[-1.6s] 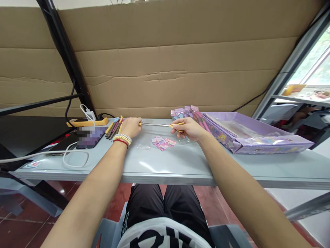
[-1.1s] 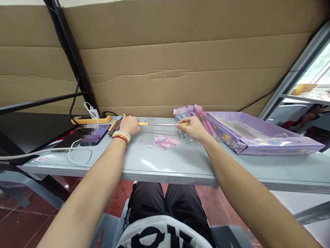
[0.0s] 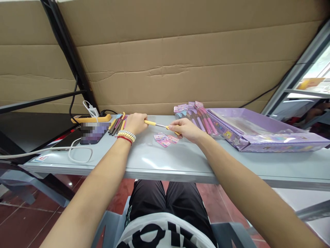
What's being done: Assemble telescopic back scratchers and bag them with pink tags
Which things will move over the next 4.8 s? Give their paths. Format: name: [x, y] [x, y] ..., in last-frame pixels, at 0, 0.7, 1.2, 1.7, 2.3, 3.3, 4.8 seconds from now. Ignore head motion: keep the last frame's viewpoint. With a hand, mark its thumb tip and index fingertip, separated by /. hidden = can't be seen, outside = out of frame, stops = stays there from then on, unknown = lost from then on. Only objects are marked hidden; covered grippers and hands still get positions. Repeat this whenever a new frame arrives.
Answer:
yellow telescopic back scratcher: [158, 125] [159, 124] [162, 125] [174, 115] [183, 112] [189, 115] [188, 115]
left hand: [145, 123]/[145, 123] [146, 123]/[144, 122] [154, 126]/[153, 126] [164, 122]/[157, 130] [165, 124]/[159, 131] [160, 136]/[155, 134] [165, 142]/[156, 138]
right hand: [166, 129]/[168, 131] [166, 126]/[170, 132] [168, 125]/[174, 128] [181, 114]/[183, 103] [176, 109]/[178, 117] [179, 110]/[187, 118] [184, 104]/[182, 121]

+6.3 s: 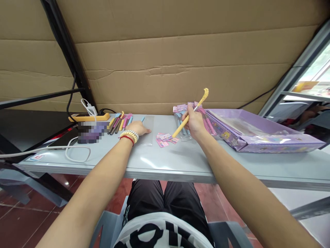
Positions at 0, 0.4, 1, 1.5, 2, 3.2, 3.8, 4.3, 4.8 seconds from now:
yellow telescopic back scratcher: [190, 115] [189, 117] [188, 121] [190, 118] [177, 115] [166, 111] [178, 106] [182, 111] [172, 112]
clear plastic sleeve bag: [148, 131] [151, 124] [157, 120] [149, 130] stops
left hand: [150, 131]/[141, 129] [151, 127]/[147, 129] [158, 127]/[153, 127] [146, 125]/[141, 123] [166, 123]/[166, 122] [152, 114]/[153, 116] [130, 108]/[134, 107] [124, 111]/[127, 110] [151, 115]/[152, 116]
right hand: [189, 100]/[186, 118] [184, 103]/[188, 120] [182, 105]/[182, 115] [191, 100]/[186, 115] [176, 110]/[177, 114] [189, 101]/[191, 109] [245, 103]/[244, 103] [264, 116]/[258, 114] [204, 101]/[201, 107]

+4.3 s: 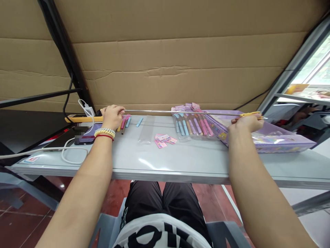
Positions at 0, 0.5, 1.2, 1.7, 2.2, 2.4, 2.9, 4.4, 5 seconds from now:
yellow telescopic back scratcher: [180, 112] [170, 112] [159, 120] [178, 105] [178, 109] [170, 110] [160, 120] [177, 110] [180, 112]
left hand: [122, 111]/[125, 111] [150, 116]/[151, 117] [159, 119]/[154, 122] [119, 107]/[124, 106] [123, 111]/[127, 110] [140, 113]/[143, 113] [157, 119]/[158, 120] [123, 111]/[126, 108] [122, 112]/[125, 112]
right hand: [259, 117]/[254, 114] [202, 102]/[199, 108] [174, 112]/[175, 121] [264, 105]/[254, 107] [251, 103]/[244, 107] [219, 99]/[214, 106] [180, 110]/[181, 121] [256, 108]/[244, 113] [252, 114]/[252, 111]

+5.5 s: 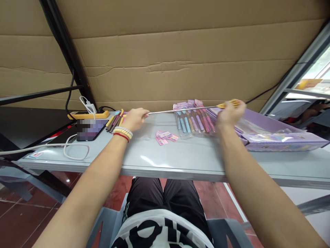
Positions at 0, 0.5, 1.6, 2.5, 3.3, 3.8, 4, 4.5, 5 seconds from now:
yellow telescopic back scratcher: [180, 110] [162, 120] [168, 120] [167, 120] [167, 120] [167, 120] [167, 120] [173, 120] [180, 117]
left hand: [146, 115]/[149, 115] [163, 121]/[161, 122] [161, 121]/[147, 127] [161, 122]/[147, 126] [161, 122]/[148, 127] [161, 122]/[148, 128] [161, 122]/[149, 127] [162, 122]/[153, 129] [156, 118]/[152, 120]

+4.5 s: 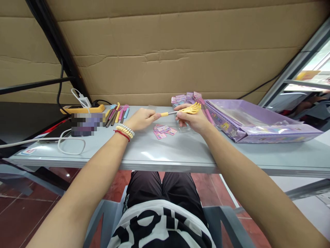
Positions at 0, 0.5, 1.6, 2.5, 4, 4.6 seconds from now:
yellow telescopic back scratcher: [171, 113] [178, 110] [182, 119] [182, 121] [178, 125] [179, 120]
clear plastic sleeve bag: [146, 130] [146, 130] [147, 117] [162, 93] [140, 78] [129, 82]
left hand: [160, 115]/[151, 122] [153, 111]/[150, 114] [147, 126]/[137, 123] [153, 115]/[153, 117] [150, 102]/[149, 101] [156, 111]/[153, 109]
right hand: [175, 115]/[174, 111] [176, 108]/[173, 109] [172, 109]/[181, 121] [171, 114]/[181, 121] [167, 126]/[174, 132] [169, 121]/[178, 127]

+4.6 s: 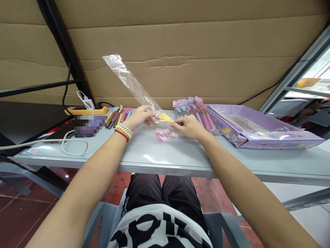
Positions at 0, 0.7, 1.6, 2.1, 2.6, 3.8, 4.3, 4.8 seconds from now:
yellow telescopic back scratcher: [180, 124] [180, 123] [174, 121] [170, 117] [170, 117] [168, 116] [168, 117] [155, 111]
clear plastic sleeve bag: [133, 87] [133, 89] [119, 72] [122, 77] [123, 85] [135, 91] [137, 91] [133, 99]
left hand: [158, 114]/[155, 113] [163, 115]/[161, 116] [159, 110]/[158, 110] [157, 108]/[154, 110] [161, 113]/[157, 111] [164, 115]/[162, 114] [161, 109]/[159, 109] [149, 102]/[146, 104]
right hand: [170, 124]/[179, 131] [171, 124]/[181, 129] [171, 125]/[176, 129] [172, 122]/[179, 128] [170, 123]/[172, 118] [170, 121]/[172, 114] [170, 124]/[173, 112] [170, 128]/[169, 116]

